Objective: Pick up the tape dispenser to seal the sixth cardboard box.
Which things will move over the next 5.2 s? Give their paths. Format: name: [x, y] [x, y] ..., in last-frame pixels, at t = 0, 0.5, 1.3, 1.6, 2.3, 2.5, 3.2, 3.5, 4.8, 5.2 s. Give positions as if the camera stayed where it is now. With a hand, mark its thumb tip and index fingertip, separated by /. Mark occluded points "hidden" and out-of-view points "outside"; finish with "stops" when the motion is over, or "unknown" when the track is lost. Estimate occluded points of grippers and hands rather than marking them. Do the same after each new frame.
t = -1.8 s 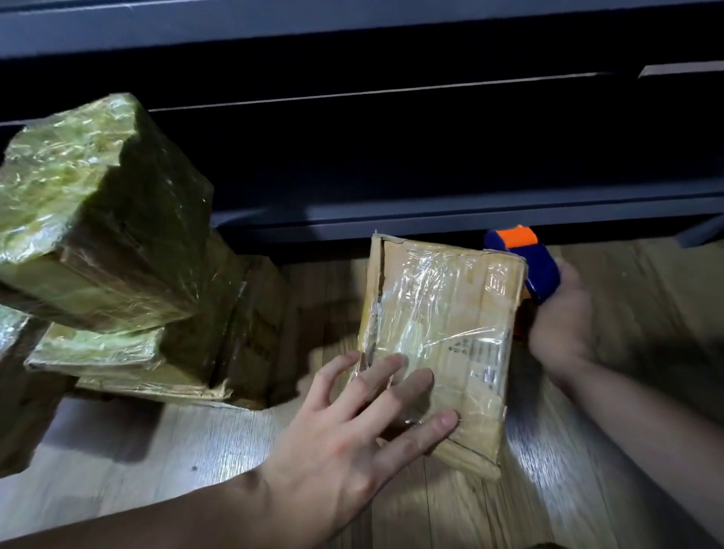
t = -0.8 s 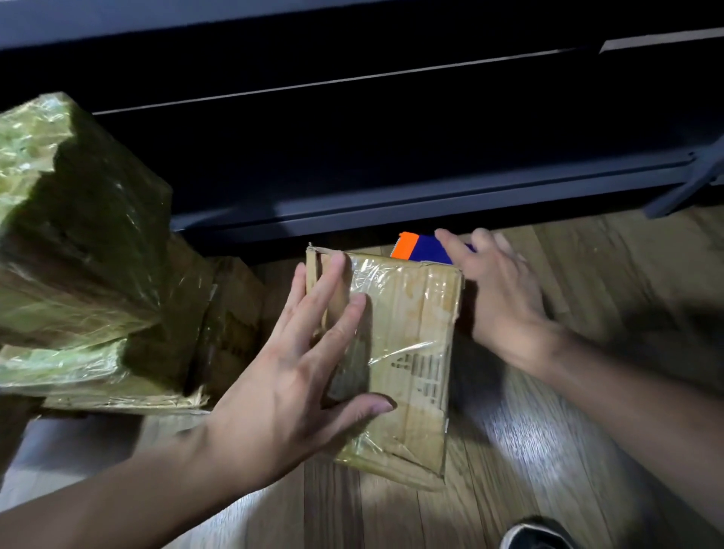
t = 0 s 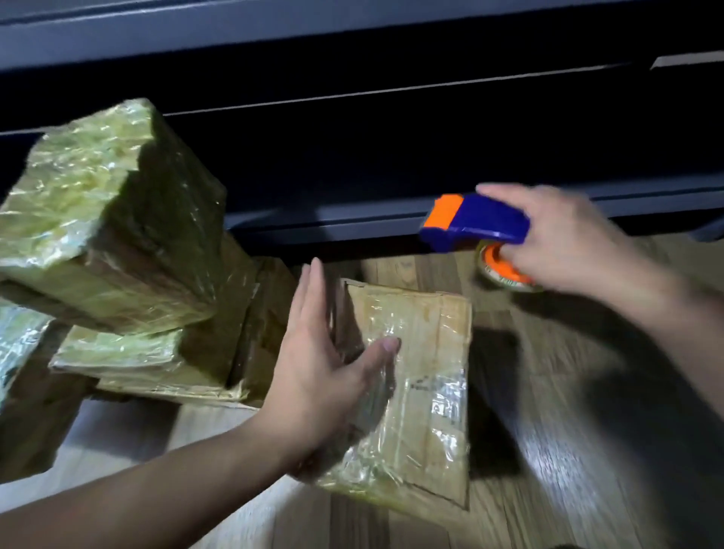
blue and orange tape dispenser: [484, 229] [353, 282] [345, 283] [337, 285] [336, 295] [339, 294] [344, 287] [381, 296] [423, 244] [450, 261]
taped cardboard box with green logo: [398, 396] [386, 412] [379, 416] [379, 416] [380, 419] [387, 418] [393, 409] [399, 410] [401, 371] [387, 385]
left hand: [407, 339]/[316, 254] [352, 335]/[315, 271] [317, 328]/[330, 299] [322, 319]/[332, 300] [362, 375]/[354, 305] [384, 373]/[370, 308] [385, 348]/[384, 301] [397, 350]/[386, 286] [473, 341]/[365, 237] [483, 367]/[380, 245]
right hand: [499, 249]/[475, 184] [361, 291]/[290, 247] [357, 283]/[289, 239] [355, 293]/[296, 250] [347, 302]/[306, 251] [352, 300]/[311, 248] [370, 284]/[311, 241] [403, 293]/[327, 233] [435, 244]/[380, 198] [464, 271]/[405, 219]

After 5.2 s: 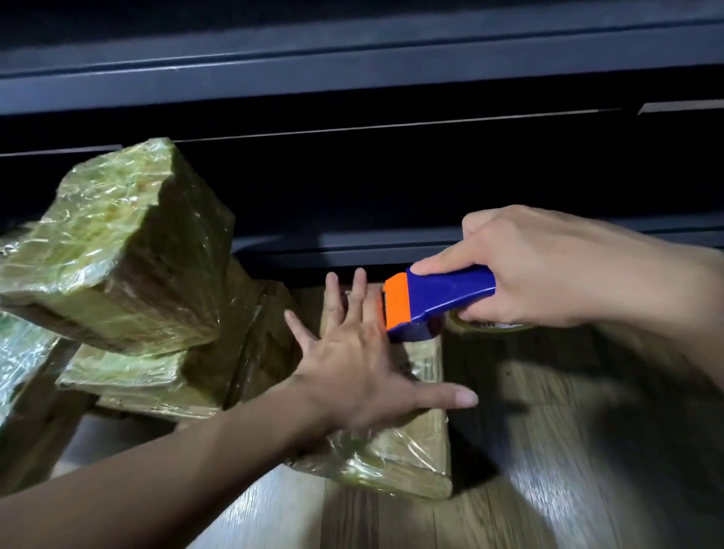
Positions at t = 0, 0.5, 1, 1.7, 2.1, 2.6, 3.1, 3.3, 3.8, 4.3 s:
blue and orange tape dispenser: [441, 297] [466, 294] [426, 302] [386, 337] [361, 361] [427, 375] [420, 384] [448, 390] [509, 368] [425, 317]
taped cardboard box with green logo: [379, 413] [362, 397] [399, 380] [422, 441] [399, 452] [395, 451] [400, 466] [387, 470] [365, 447] [375, 421]
left hand: [470, 399]/[377, 276] [404, 360]/[367, 273] [361, 355]/[331, 272] [382, 406]/[377, 321] [361, 424]/[351, 353] [357, 426]/[331, 361] [441, 444]/[374, 335] [419, 434]/[357, 368] [360, 374]/[320, 363] [385, 372]/[357, 300]
right hand: [454, 306]/[400, 256] [469, 325]/[430, 249] [422, 338]/[395, 257] [376, 349]/[365, 309] [354, 377]/[336, 326] [421, 403]/[396, 342] [431, 394]/[380, 338] [467, 391]/[416, 336] [554, 412]/[476, 328] [464, 325]/[401, 275]

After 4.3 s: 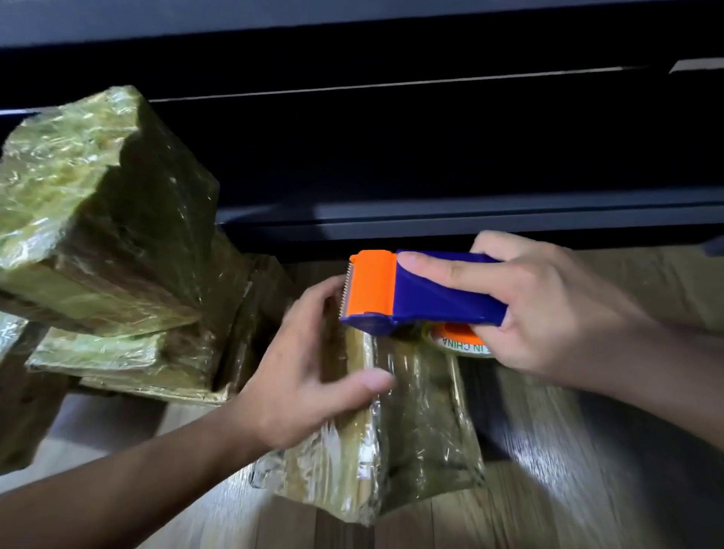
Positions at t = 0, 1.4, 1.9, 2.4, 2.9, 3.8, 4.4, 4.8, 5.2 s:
blue and orange tape dispenser: [430, 299] [471, 298] [537, 315] [461, 370] [415, 340] [561, 366] [488, 344] [489, 319] [472, 304]
taped cardboard box with green logo: [371, 413] [349, 391] [313, 403] [294, 411] [387, 415] [406, 414] [350, 392] [336, 385] [363, 386]
left hand: [383, 360]/[353, 278] [463, 384]/[395, 247] [397, 357]/[367, 279] [383, 385]/[345, 304] [322, 372]/[333, 310] [402, 404]/[362, 312] [478, 435]/[415, 300] [450, 350]/[406, 286] [367, 330]/[347, 267]
right hand: [475, 309]/[403, 250] [517, 315]/[439, 266] [568, 338]/[510, 264] [486, 409]/[443, 329] [453, 337]/[385, 275] [626, 418]/[537, 329] [534, 366]/[467, 303] [535, 325]/[465, 273] unknown

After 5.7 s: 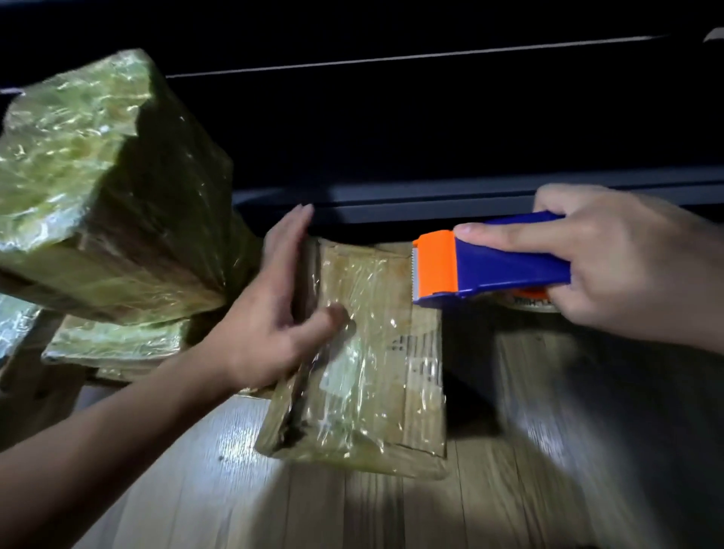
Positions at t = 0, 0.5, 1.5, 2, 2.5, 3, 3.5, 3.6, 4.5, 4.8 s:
blue and orange tape dispenser: [496, 266] [468, 268] [417, 304] [464, 309] [580, 321] [582, 315] [570, 286] [506, 296] [351, 278] [393, 272]
taped cardboard box with green logo: [362, 357] [334, 375] [449, 382] [445, 393] [450, 387] [435, 382] [412, 384] [396, 395] [333, 389] [327, 376]
left hand: [344, 311]/[325, 217] [428, 333]/[370, 248] [380, 341]/[362, 270] [427, 395]/[369, 293] [438, 372]/[374, 280] [550, 374]/[470, 302] [462, 332]/[421, 268] [414, 339]/[389, 272] [395, 353]/[326, 240] [391, 335]/[311, 247]
right hand: [545, 276]/[463, 220] [512, 277]/[428, 224] [442, 286]/[378, 248] [514, 289]/[420, 251] [668, 334]/[553, 288] [649, 328]/[542, 284] [649, 288]/[533, 242] [581, 293]/[472, 256] [372, 275]/[324, 216] [437, 250]/[346, 180]

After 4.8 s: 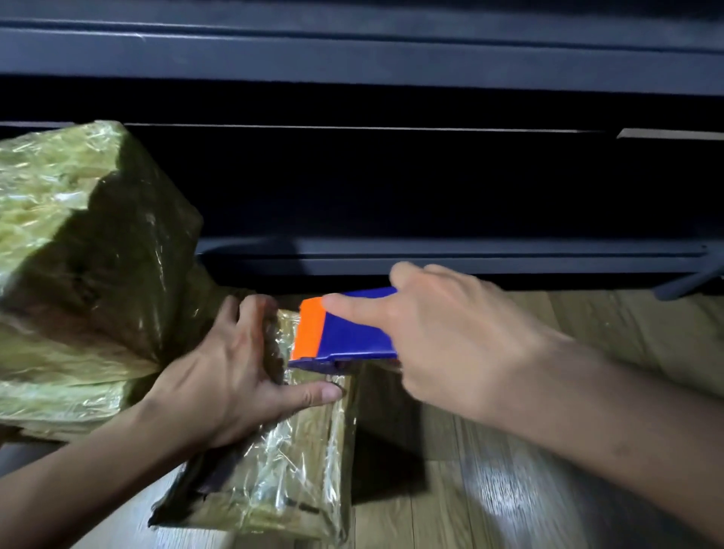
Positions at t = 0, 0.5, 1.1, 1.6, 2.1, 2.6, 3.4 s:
blue and orange tape dispenser: [345, 335] [433, 357] [424, 334] [373, 362] [434, 374] [573, 394] [515, 395]
taped cardboard box with green logo: [277, 436] [289, 424] [363, 427] [406, 466] [403, 463] [407, 455] [406, 456]
left hand: [342, 396]/[273, 300] [339, 389]/[287, 300] [303, 325]/[305, 319] [369, 432]/[344, 357] [386, 424]/[340, 374] stops
right hand: [388, 314]/[305, 250] [465, 354]/[405, 290] [461, 315]/[374, 253] [405, 347]/[344, 302] [506, 361]/[402, 331] [673, 433]/[545, 354] [542, 378]/[531, 399]

